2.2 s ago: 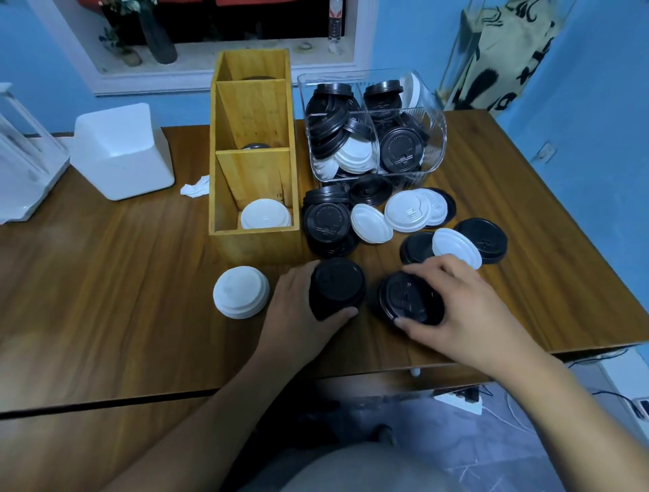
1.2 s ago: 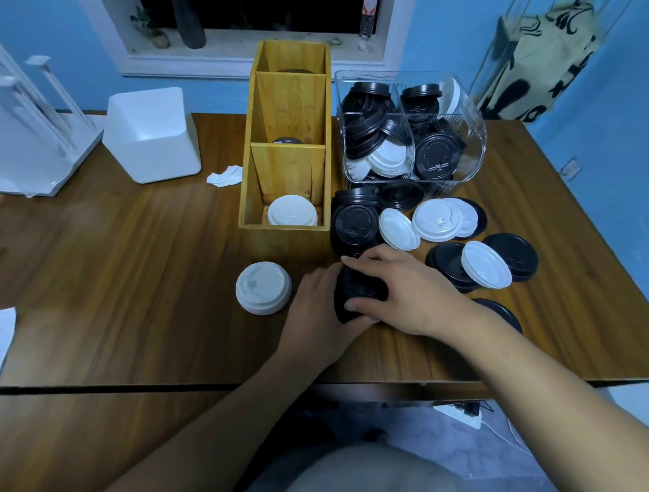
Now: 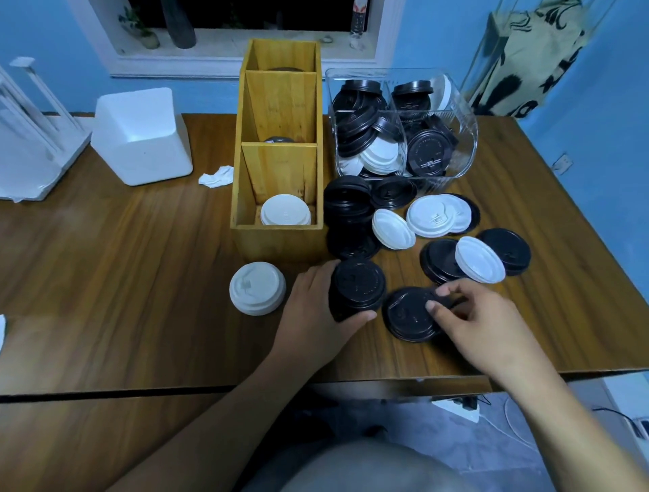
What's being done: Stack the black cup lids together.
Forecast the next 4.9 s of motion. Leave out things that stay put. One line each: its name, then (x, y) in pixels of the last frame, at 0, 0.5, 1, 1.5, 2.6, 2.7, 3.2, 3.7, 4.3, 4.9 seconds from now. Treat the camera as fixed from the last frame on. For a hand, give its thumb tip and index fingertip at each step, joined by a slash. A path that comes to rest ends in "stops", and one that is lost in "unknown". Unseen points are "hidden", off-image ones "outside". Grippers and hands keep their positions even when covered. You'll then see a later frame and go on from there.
black cup lid: (412, 313) (406, 328) (361, 282) stops
black cup lid: (348, 192) (348, 192) (348, 192) (348, 192) (409, 262) (412, 287) (411, 299) (411, 304) (409, 297) (413, 302)
right hand: (427, 303)/(436, 297) (397, 357)/(397, 307) (345, 304)/(347, 250) (340, 297)/(343, 246) (416, 270)/(419, 252) (415, 309)/(424, 283) (393, 318)/(403, 267) (398, 328)/(405, 279) (399, 323)/(393, 261) (388, 304)/(436, 287)

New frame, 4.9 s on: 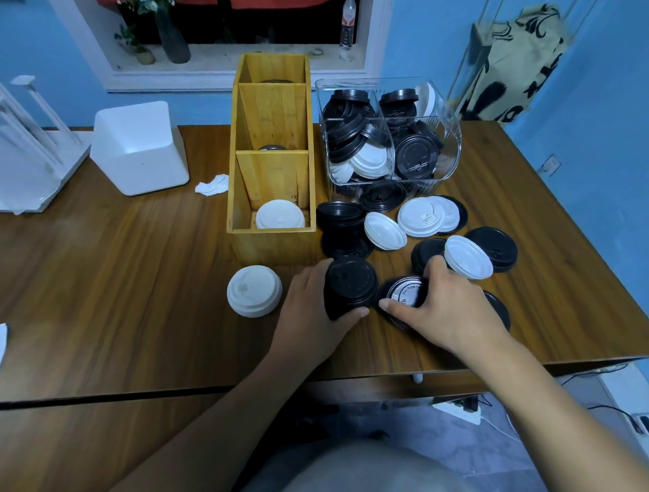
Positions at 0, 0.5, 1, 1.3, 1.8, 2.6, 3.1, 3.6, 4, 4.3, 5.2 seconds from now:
black cup lid: (404, 298) (406, 317) (394, 325) (408, 304) (354, 274) (351, 277) (352, 277) (346, 276) hidden hidden hidden
black cup lid: hidden (405, 279) (405, 279) (405, 279) (405, 280) (405, 282) (402, 295) (387, 266) (349, 275) stops
black cup lid: (341, 213) (341, 213) (341, 213) (341, 213) (341, 213) (341, 213) (341, 213) (341, 213) (341, 213) (341, 213) (391, 231)
right hand: (380, 301)/(425, 284) (413, 286)/(446, 316) (389, 357)/(400, 307) (403, 331)/(413, 282) (340, 285)/(343, 243) (399, 306)/(403, 263) (408, 314)/(383, 264) (370, 283)/(388, 249) (329, 294)/(336, 245) (333, 283)/(335, 252) (388, 253)/(399, 254)

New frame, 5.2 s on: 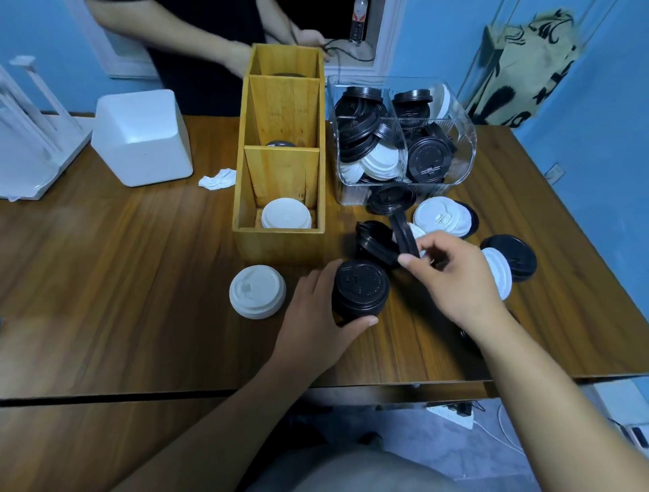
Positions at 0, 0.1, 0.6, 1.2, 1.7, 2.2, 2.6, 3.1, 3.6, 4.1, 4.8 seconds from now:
stack of black cup lids: (360, 291) (360, 291) (357, 297) (359, 300) (357, 304) (356, 302) (363, 298) (363, 298) (362, 299) stops
black cup lid: (404, 236) (405, 252) (431, 329) (420, 335) (373, 291) (361, 290) (364, 289) (365, 289) (364, 290) (363, 288) hidden
black cup lid: (390, 199) (390, 199) (390, 199) (390, 199) (390, 199) (390, 199) (389, 200) (394, 197) (423, 328) (412, 330) (364, 288)
left hand: (375, 318)/(340, 259) (374, 318)/(339, 259) (374, 326)/(343, 272) (380, 330)/(348, 275) (379, 331)/(347, 275) (374, 329)/(343, 274) (381, 334)/(352, 266) (380, 334)/(350, 266) (380, 334)/(349, 266) (382, 332)/(352, 268) (379, 328)/(345, 267)
right hand: (400, 259)/(411, 261) (405, 276)/(417, 278) (457, 341)/(463, 311) (414, 362)/(403, 301) (351, 313)/(371, 261) (337, 309)/(357, 262) (395, 208)/(396, 192) (421, 207)/(419, 195) (465, 348)/(436, 315) (400, 354)/(402, 309) (353, 303)/(348, 264)

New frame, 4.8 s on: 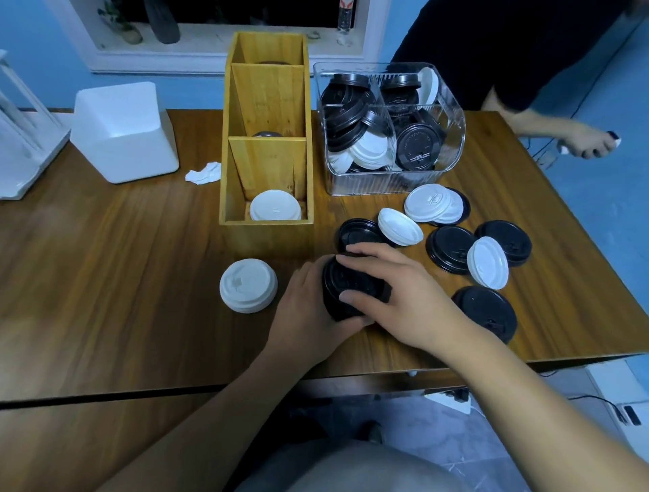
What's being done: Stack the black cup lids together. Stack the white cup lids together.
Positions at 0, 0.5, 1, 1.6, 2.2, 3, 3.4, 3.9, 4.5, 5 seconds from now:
stack of black cup lids: (350, 291) (353, 290) (353, 288) (354, 287) (345, 289) (201, 273) (250, 276) stops
black cup lid: (355, 278) (357, 279) (354, 277) (354, 276) (347, 277) (196, 262) (247, 265) stops
wide black cup lid: (504, 241) (504, 241) (512, 243) (485, 248) stops
stack of white cup lids: (248, 285) (248, 285) (248, 285) (248, 285) (248, 285) (248, 285) (248, 285) (316, 289) (338, 310) (347, 309)
white cup lid: (427, 202) (427, 202) (427, 202) (433, 202) (421, 247) (346, 310) (365, 303) (377, 314) (393, 318) (400, 296)
left hand: (371, 317)/(336, 258) (371, 317)/(341, 257) (374, 320)/(344, 257) (374, 321)/(345, 258) (368, 319)/(332, 253) (231, 298)/(188, 249) (278, 303)/(221, 246) (309, 332)/(306, 289) (341, 336)/(338, 274) (352, 337)/(333, 265)
right hand: (343, 293)/(337, 254) (368, 299)/(363, 263) (518, 265)/(504, 226) (424, 216)/(436, 179) (410, 268)/(426, 222) (343, 336)/(349, 279) (361, 325)/(363, 273) (377, 342)/(366, 275) (387, 342)/(373, 279) (394, 324)/(392, 268)

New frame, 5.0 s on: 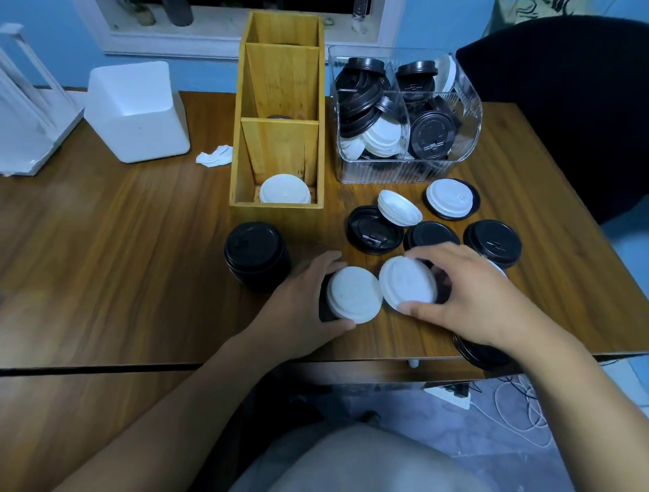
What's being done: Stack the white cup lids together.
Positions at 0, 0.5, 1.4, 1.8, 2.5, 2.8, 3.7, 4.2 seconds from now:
white cup lid: (408, 283) (361, 297) (360, 291) (360, 292) (360, 292) (361, 294) hidden hidden
white cup lid: (485, 275) (485, 275) (488, 266) (458, 268) (416, 310) (419, 296) (361, 293) (362, 292)
left hand: (357, 322)/(341, 251) (358, 329)/(346, 255) (363, 326)/(351, 266) (364, 325)/(352, 266) (364, 326)/(351, 266) (364, 327)/(351, 260) (366, 329)/(352, 262) (369, 326)/(352, 265)
right hand: (400, 311)/(401, 256) (352, 319)/(343, 265) (482, 310)/(490, 279) (475, 282)/(475, 283) (413, 330)/(420, 287) (405, 313)/(410, 269) (351, 315)/(350, 276) (393, 214)/(398, 207)

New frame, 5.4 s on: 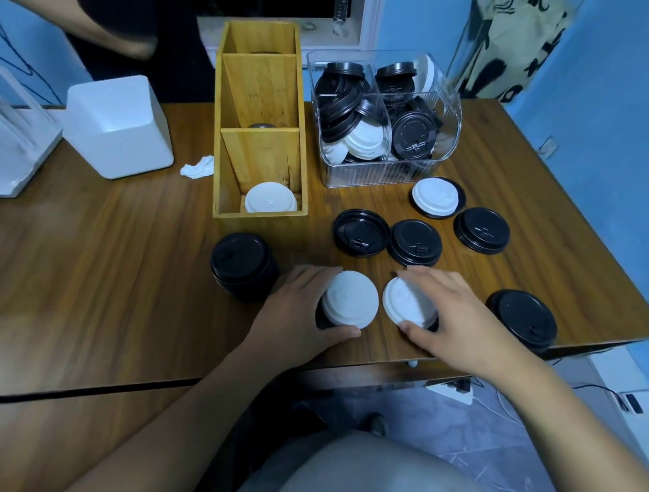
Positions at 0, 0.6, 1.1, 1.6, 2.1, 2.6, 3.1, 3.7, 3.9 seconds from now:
white cup lid: (409, 302) (351, 294) (350, 294) (353, 293) (354, 292) (353, 293) (353, 293) hidden hidden
white cup lid: (435, 196) (435, 196) (435, 196) (432, 194) (424, 249) (418, 311) (413, 318) (350, 286) (348, 289)
right hand: (397, 327)/(399, 271) (341, 319)/(337, 275) (340, 312)/(332, 274) (417, 205)/(440, 185) (405, 270)/(419, 227) (423, 344)/(400, 286) (415, 346)/(396, 286) (326, 307)/(343, 259) (324, 309)/(340, 262)

